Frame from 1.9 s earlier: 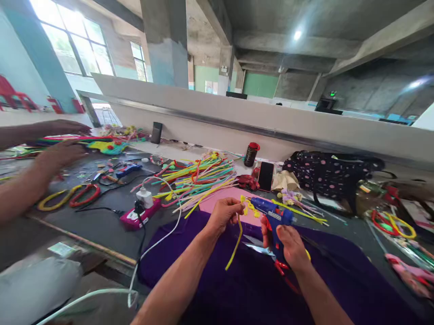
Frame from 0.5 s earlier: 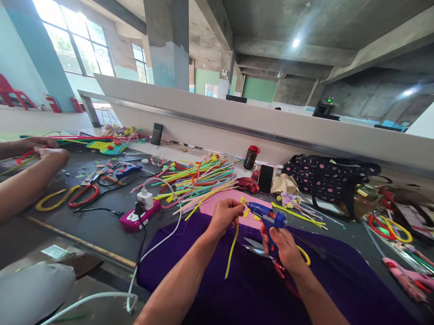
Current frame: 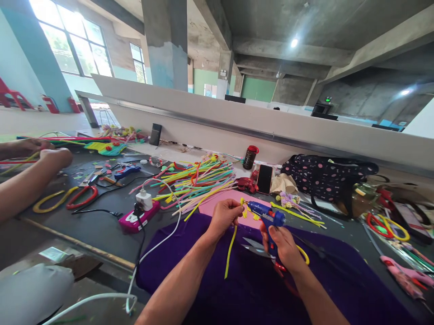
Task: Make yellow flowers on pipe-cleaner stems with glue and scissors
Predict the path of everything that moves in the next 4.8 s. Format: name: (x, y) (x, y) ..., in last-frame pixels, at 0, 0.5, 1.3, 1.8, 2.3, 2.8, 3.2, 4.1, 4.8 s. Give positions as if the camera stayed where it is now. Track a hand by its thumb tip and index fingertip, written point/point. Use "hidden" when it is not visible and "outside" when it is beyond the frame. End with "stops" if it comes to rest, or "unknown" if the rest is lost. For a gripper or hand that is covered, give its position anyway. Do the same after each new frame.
blue hot glue gun: (270, 219) (271, 220) (271, 221) (235, 224) (240, 235) stops
yellow pipe-cleaner flower stem: (234, 237) (234, 237) (231, 237) (220, 231) (228, 235) (231, 236) (233, 236) (244, 243) (243, 243)
small yellow petal piece: hidden hidden hidden hidden hidden hidden (258, 208) (253, 207) (249, 207)
left hand: (244, 208)/(241, 210) (244, 208)/(242, 211) (242, 206)/(239, 209) (229, 196)/(226, 199) (241, 202)/(238, 207) (245, 205)/(243, 210) (246, 207)/(244, 211) (248, 209)/(247, 214) (249, 210)/(248, 215)
right hand: (269, 227)/(260, 230) (271, 227)/(261, 231) (271, 230)/(261, 234) (239, 235)/(244, 228) (260, 211)/(257, 213) (257, 216)/(254, 217) (259, 213)/(257, 213) (256, 208)/(255, 207) (252, 211)/(251, 213)

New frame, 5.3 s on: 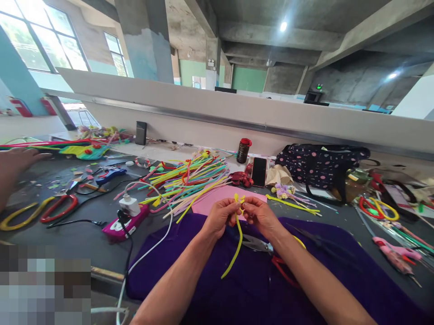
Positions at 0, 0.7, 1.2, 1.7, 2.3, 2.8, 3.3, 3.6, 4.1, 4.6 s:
yellow pipe-cleaner flower stem: (240, 240) (242, 238) (244, 241) (243, 241) (245, 240) (244, 241) (225, 240) (225, 241) (218, 237) (223, 243)
left hand: (240, 204)/(240, 211) (242, 206)/(242, 213) (244, 207)/(243, 216) (244, 206)/(243, 216) (243, 205)/(243, 215) (242, 206)/(242, 215) (240, 211)/(239, 216) (240, 215)/(240, 218) (240, 207)/(239, 215) (247, 216)/(250, 218)
right hand: (245, 206)/(245, 204) (246, 209)/(246, 210) (245, 211)/(248, 215) (247, 209)/(247, 213) (247, 207)/(249, 212) (246, 209)/(247, 208) (255, 200)/(254, 203) (253, 203)/(253, 205) (257, 200)/(256, 202) (258, 202)/(257, 202)

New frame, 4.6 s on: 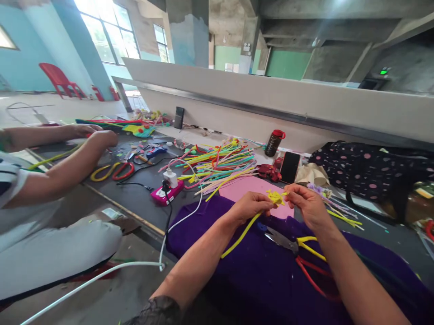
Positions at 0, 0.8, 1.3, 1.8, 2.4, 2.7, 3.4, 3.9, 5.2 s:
yellow pipe-cleaner flower stem: (249, 226) (244, 226) (238, 223) (239, 221) (236, 217) (235, 218) (236, 218) (236, 219) (247, 219)
left hand: (276, 206)/(279, 209) (275, 206)/(273, 210) (271, 203)/(271, 208) (271, 199)/(271, 204) (266, 199)/(267, 202) (266, 199)/(266, 202) (266, 201)/(268, 204) (266, 201)/(268, 203) (273, 201)/(271, 205)
right hand: (290, 194)/(289, 195) (290, 192)/(289, 196) (288, 194)/(288, 198) (291, 191)/(289, 192) (288, 192)/(286, 194) (282, 196)/(282, 198) (280, 196)/(280, 201) (279, 196)/(279, 200) (277, 203)/(273, 193)

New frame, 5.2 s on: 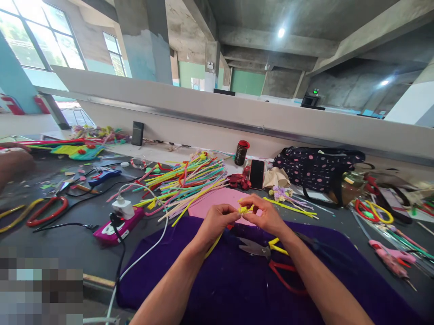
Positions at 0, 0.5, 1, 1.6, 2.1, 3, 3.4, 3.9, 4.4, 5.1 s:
left hand: (241, 214)/(240, 219) (240, 211)/(238, 217) (241, 214)/(238, 219) (239, 209)/(238, 213) (238, 210)/(235, 196) (241, 211)/(241, 200) stops
right hand: (245, 215)/(240, 206) (245, 214)/(239, 202) (247, 216)/(242, 202) (248, 203)/(247, 206) (247, 203)/(245, 204) (246, 205)/(243, 209) (244, 206)/(243, 210) (243, 207)/(241, 209) (246, 202)/(241, 208) (243, 206)/(242, 213)

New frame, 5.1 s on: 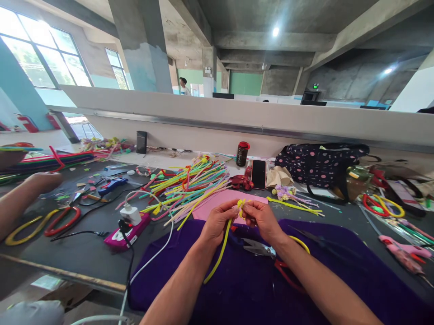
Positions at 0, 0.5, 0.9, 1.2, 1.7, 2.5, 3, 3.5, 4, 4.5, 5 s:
yellow pipe-cleaner flower stem: (224, 243) (225, 244) (228, 244) (224, 244) (216, 241) (198, 243) (220, 246) (221, 248) (222, 249) (219, 247) (218, 245)
left hand: (240, 211)/(240, 201) (241, 213)/(242, 203) (243, 213)/(244, 203) (239, 208)/(240, 201) (236, 206)/(237, 199) (235, 209)/(242, 200) (242, 211)/(241, 205) (243, 213)/(242, 213) (245, 213)/(244, 214) (241, 209)/(238, 213) (238, 209)/(236, 201)
right hand: (245, 207)/(244, 214) (244, 207)/(245, 213) (245, 207)/(244, 213) (246, 204)/(246, 212) (251, 201)/(249, 211) (248, 207)/(246, 210) (249, 209)/(244, 206) (249, 209)/(244, 205) (250, 207)/(246, 209) (252, 229)/(251, 232) (251, 240)/(248, 242)

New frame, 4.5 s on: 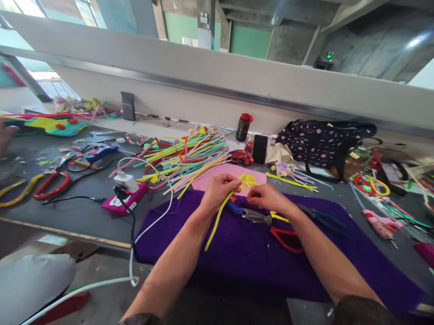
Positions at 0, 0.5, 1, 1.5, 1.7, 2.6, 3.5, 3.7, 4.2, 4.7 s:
blue hot glue gun: (235, 209) (235, 209) (235, 209) (235, 209) (235, 209) (223, 195) (266, 187) (265, 188) stops
yellow pipe-cleaner flower stem: (219, 214) (218, 212) (218, 210) (218, 208) (217, 207) (211, 206) (231, 209) stops
left hand: (242, 181)/(238, 184) (240, 180)/(237, 173) (238, 177)/(237, 173) (238, 177)/(237, 174) (236, 176)/(235, 173) (219, 170)/(218, 170) (230, 174)/(233, 181) (231, 174)/(235, 182) (231, 176)/(234, 182) (229, 175)/(232, 178)
right hand: (250, 200)/(249, 202) (247, 209)/(244, 211) (252, 197)/(252, 203) (249, 201)/(248, 205) (252, 197)/(249, 201) (226, 206)/(230, 200) (266, 193)/(254, 192) (264, 195)/(253, 195) (263, 195)/(254, 201) (260, 196)/(253, 205)

